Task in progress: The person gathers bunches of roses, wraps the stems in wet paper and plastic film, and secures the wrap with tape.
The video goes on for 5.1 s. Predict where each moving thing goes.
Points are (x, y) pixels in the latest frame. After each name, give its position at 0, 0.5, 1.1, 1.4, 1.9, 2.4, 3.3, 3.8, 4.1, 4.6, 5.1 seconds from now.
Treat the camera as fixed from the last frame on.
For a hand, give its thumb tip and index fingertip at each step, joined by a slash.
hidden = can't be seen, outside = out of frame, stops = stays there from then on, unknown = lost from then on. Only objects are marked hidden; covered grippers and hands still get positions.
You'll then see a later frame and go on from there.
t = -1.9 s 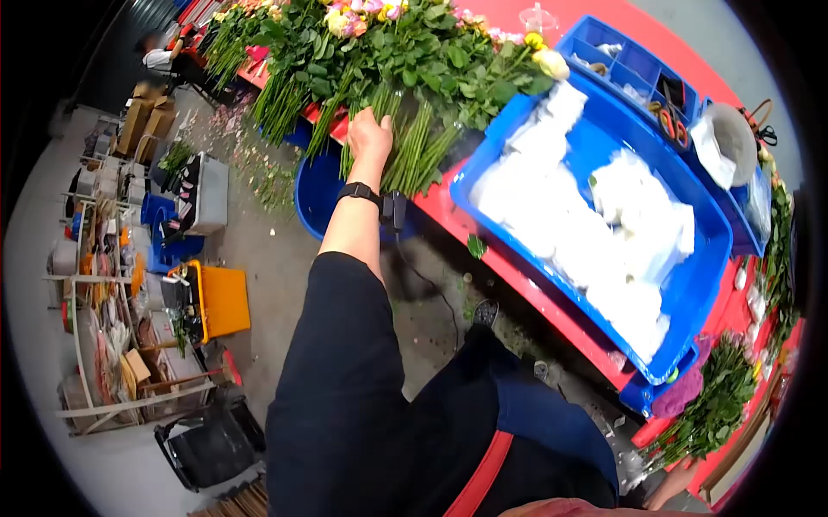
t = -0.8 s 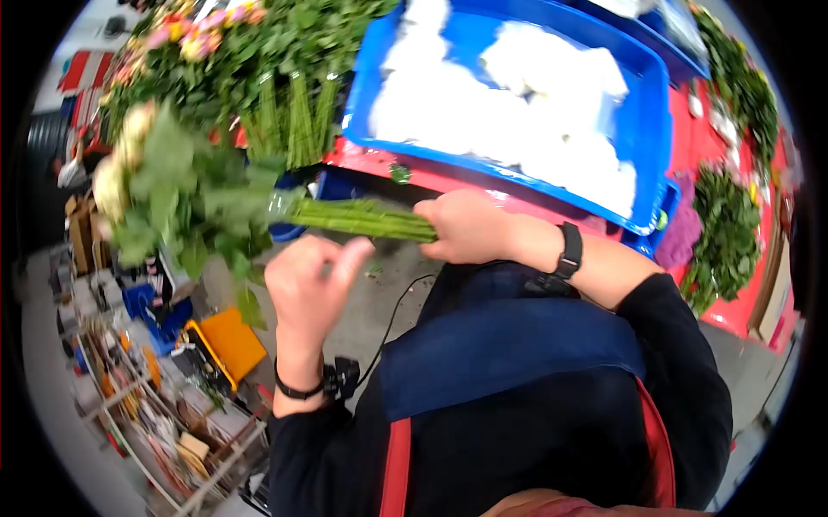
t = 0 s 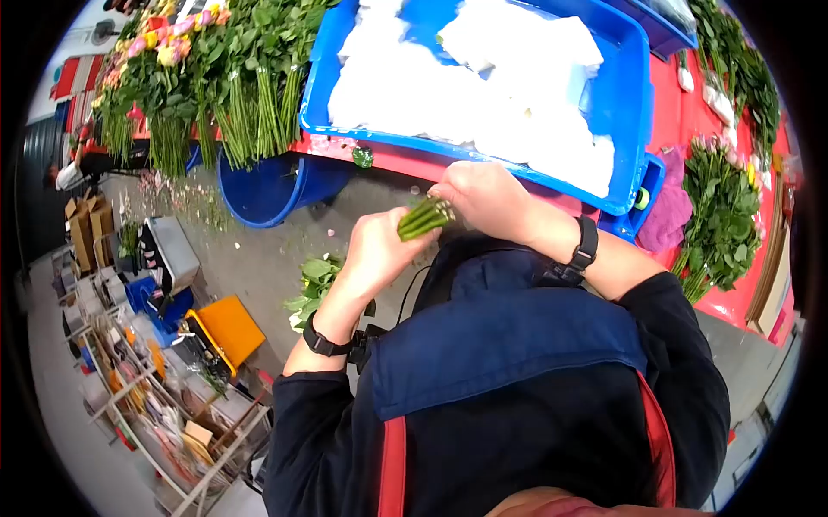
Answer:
bunch of mixed roses: (334, 274) (332, 276) (398, 210) (349, 220) (394, 237) (430, 218) (444, 193) (450, 196) (455, 196) (465, 205) (475, 196)
wet white paper sheet: hidden (446, 112) (495, 73) (439, 100) (429, 118) (469, 111) (483, 96) (509, 103) (511, 103) (516, 105) hidden
wet white paper sheet: hidden hidden hidden hidden (504, 138) (512, 143) (588, 100) (572, 121) (547, 88) (535, 103) (531, 97)
left hand: (435, 232)/(414, 229) (376, 199)/(361, 204) (441, 132)/(434, 126) (460, 131)/(450, 115) (428, 135)/(428, 144) (485, 119)/(493, 131) (495, 105)/(499, 124) (513, 113)/(511, 134) (514, 113)/(512, 137) (523, 125)/(530, 142) (499, 107)/(514, 128)
right hand: (440, 189)/(459, 190) (443, 124)/(443, 111) (517, 60)/(503, 48) (458, 111)/(442, 93) (513, 144)/(511, 138) (531, 120)/(520, 118) (599, 105)/(601, 105) (590, 117)/(584, 102) (587, 108)/(565, 66) (540, 118)/(514, 85) (515, 112)/(497, 97)

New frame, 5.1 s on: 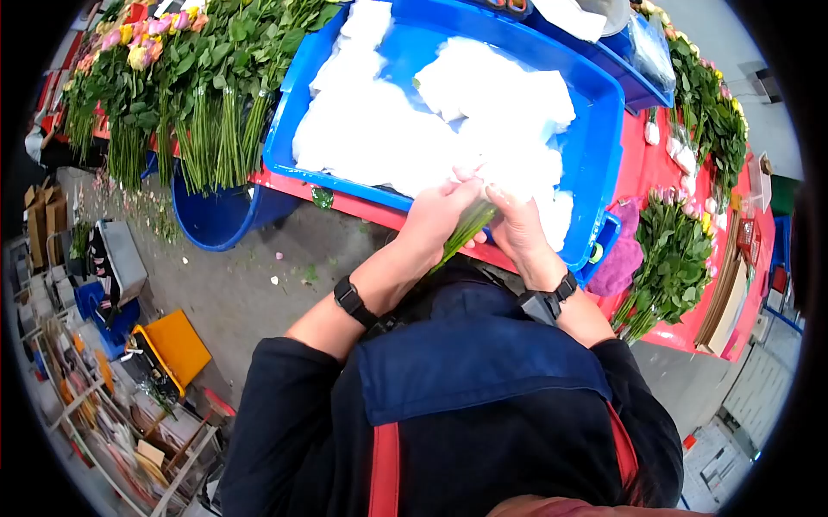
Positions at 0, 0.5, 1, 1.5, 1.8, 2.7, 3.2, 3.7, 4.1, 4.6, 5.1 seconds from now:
bunch of mixed roses: (440, 261) (398, 262) (261, 251) (347, 248) (277, 250) (317, 271) (393, 327) (476, 333) (524, 379) (527, 388) (496, 397)
wet white paper sheet: (507, 171) (463, 164) (413, 174) (403, 187) (401, 177) (405, 143) (510, 245) (571, 313) (602, 347) (592, 349) (559, 377)
clear plastic film sleeve: hidden hidden (508, 204) (444, 196) (410, 179) (385, 174) (483, 251) (564, 314) (595, 349) (586, 352) (556, 377)
left hand: (474, 178)/(485, 198) (441, 184)/(448, 201) (408, 197)/(390, 171) (398, 200)/(401, 199) (389, 193)/(386, 185) (373, 201)/(381, 191) (475, 284)/(473, 265) (542, 333)/(529, 321) (569, 373)/(561, 365) (568, 371)/(560, 364) (548, 380)/(543, 370)
right hand: (491, 189)/(472, 165) (445, 181)/(434, 166) (514, 194)/(521, 190) (466, 190)/(465, 180) (436, 175)/(431, 169) (337, 236)/(345, 239) (468, 269)/(465, 268) (589, 304)/(587, 300) (568, 366)/(567, 360) (576, 339)/(578, 334) (593, 400)/(582, 388)

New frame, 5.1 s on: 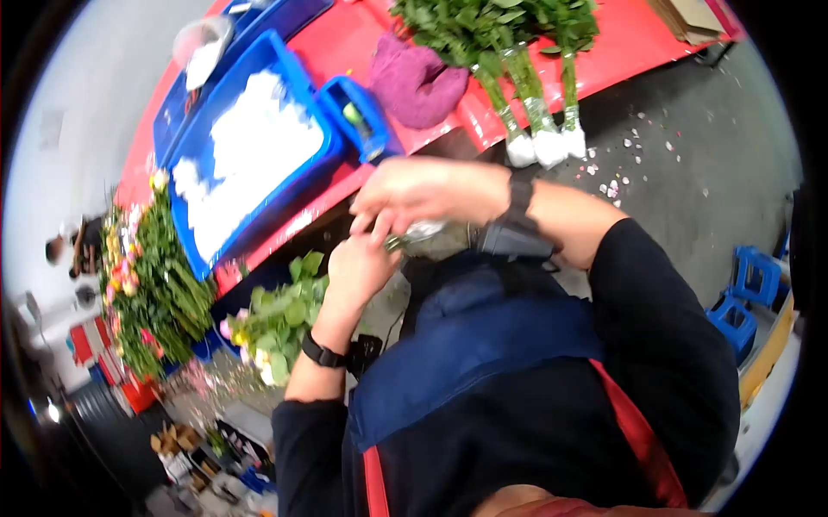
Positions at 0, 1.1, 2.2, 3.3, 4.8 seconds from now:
bunch of mixed roses: (304, 300) (266, 83) (489, 18) outside hidden
bundle of roses with wrapped stems: (507, 32) (507, 32) (532, 25) outside hidden
wet white paper sheet: (427, 229) hidden (543, 139) outside hidden
clear plastic film sleeve: (420, 233) hidden (540, 128) outside hidden
left hand: (401, 244)/(385, 241) (457, 161)/(467, 137) (519, 57)/(506, 55) outside (174, 271)/(177, 273)
right hand: (364, 218)/(353, 221) (453, 181)/(460, 163) (554, 97)/(550, 90) outside (363, 116)/(371, 129)

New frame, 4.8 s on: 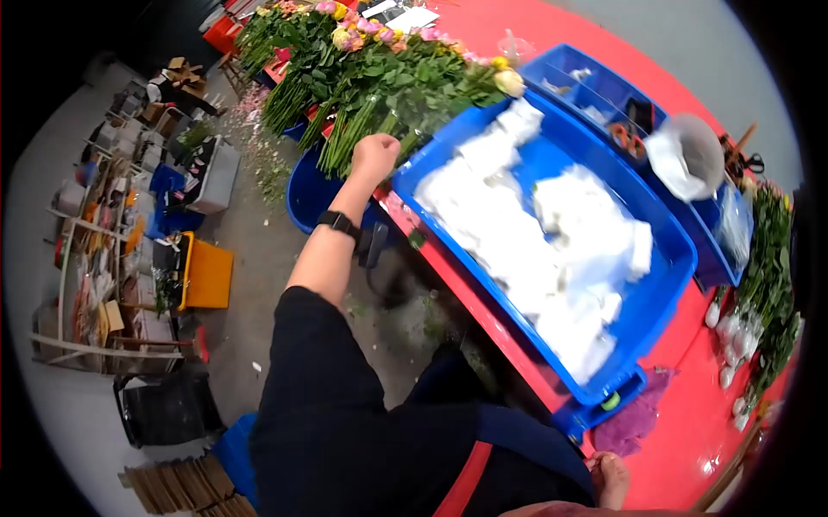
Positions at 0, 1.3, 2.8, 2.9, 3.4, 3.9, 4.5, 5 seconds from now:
bunch of yellow and white roses: (433, 110) (291, 121) (401, 275) (396, 273) (402, 251) (405, 247) (417, 277) (451, 309)
wet white paper sheet: hidden hidden (478, 245) (521, 197) (542, 146) (473, 211) (514, 216) (540, 250)
left hand: (396, 144)/(394, 145) (354, 230)/(353, 226) (469, 233)/(466, 234) (460, 231)/(459, 230) (458, 212)/(458, 212) (471, 193)/(473, 200) (505, 253)/(485, 258) (522, 250)/(526, 285)
right hand: (609, 457)/(597, 457) (391, 265)/(407, 257) (491, 240)/(491, 229) (511, 204)/(510, 196) (546, 134)/(553, 136) (473, 213)/(478, 197) (520, 229)/(522, 206) (524, 257)/(527, 228)

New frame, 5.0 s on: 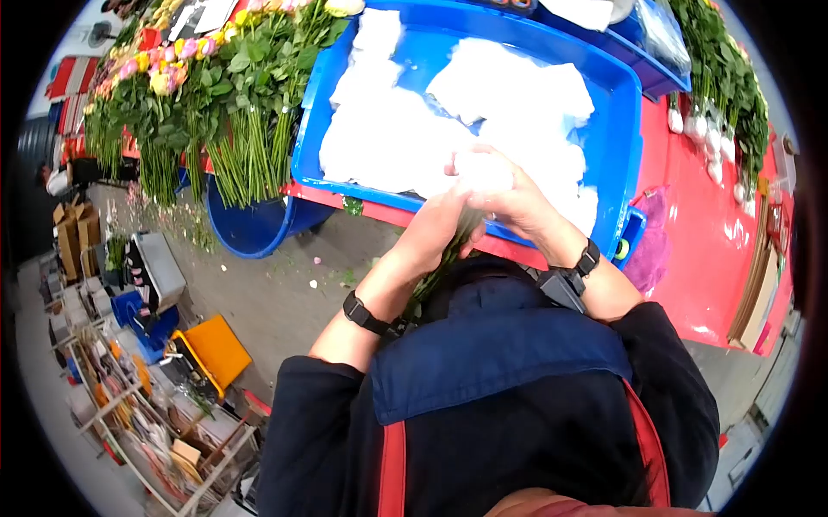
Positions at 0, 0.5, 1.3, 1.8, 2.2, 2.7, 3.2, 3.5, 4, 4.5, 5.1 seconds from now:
bunch of yellow and white roses: (431, 278) (464, 269) (345, 267) (363, 249) (372, 246) (370, 246) (367, 250) (361, 257) (350, 274) (366, 284) (364, 285)
wet white paper sheet: (483, 172) (508, 177) (475, 178) (487, 172) (488, 167) (492, 169) (496, 168) (506, 180) (495, 192) (493, 187) hidden
wet white paper sheet: hidden hidden (586, 157) (578, 154) (577, 137) (570, 145) (573, 177) (588, 162) (537, 203) (513, 186) (513, 188)
left hand: (463, 179)/(487, 207) (501, 201)/(503, 212) (473, 192)/(458, 201) (481, 185)/(477, 192) (482, 180)/(481, 193) (484, 181)/(481, 193) (486, 181)/(485, 195) (501, 192)/(497, 201) (501, 206)/(488, 199) (495, 204)/(482, 211) (503, 208)/(492, 222)
right hand: (471, 192)/(455, 154) (495, 194)/(482, 174) (597, 155)/(595, 149) (577, 159)/(577, 152) (597, 132)/(593, 131) (583, 148)/(583, 148) (586, 160)/(582, 159) (600, 160)/(603, 155) (534, 215)/(531, 198) (527, 188)/(531, 189) (529, 204)/(531, 199)

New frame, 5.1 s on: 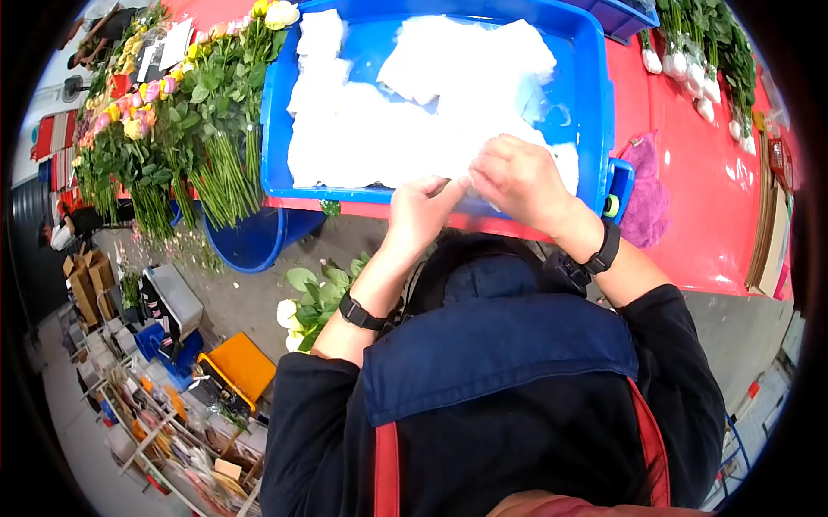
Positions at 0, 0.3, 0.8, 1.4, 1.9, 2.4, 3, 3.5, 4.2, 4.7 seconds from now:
bunch of yellow and white roses: (334, 284) (329, 281) (348, 272) (419, 245) (382, 249) (365, 255) (345, 275) (277, 291) (358, 289) (446, 336)
wet white paper sheet: (466, 162) (467, 167) (468, 152) (447, 144) (410, 142) (388, 157) (379, 183) (351, 168) (393, 146) (547, 232)
small wet paper scrap: hidden (529, 129) (559, 114) stops
clear plastic film sleeve: hidden hidden hidden hidden hidden (496, 189) (412, 193) (353, 198) (396, 189) (533, 245)
left hand: (461, 184)/(455, 201) (460, 184)/(456, 202) (456, 174)/(462, 188) (421, 162)/(443, 170) (401, 156)/(411, 162) (385, 171)/(387, 179) (372, 199)/(377, 204) (355, 177)/(347, 178) (391, 216)/(395, 205) (532, 282)/(516, 259)
right hand: (484, 175)/(484, 169) (523, 118)/(518, 122) (456, 168)/(456, 131) (422, 158)/(417, 152) (495, 152)/(501, 135) (498, 179)/(499, 172) (418, 183)/(415, 184) (361, 225)/(363, 221) (399, 264)/(400, 242) (508, 299)/(506, 289)

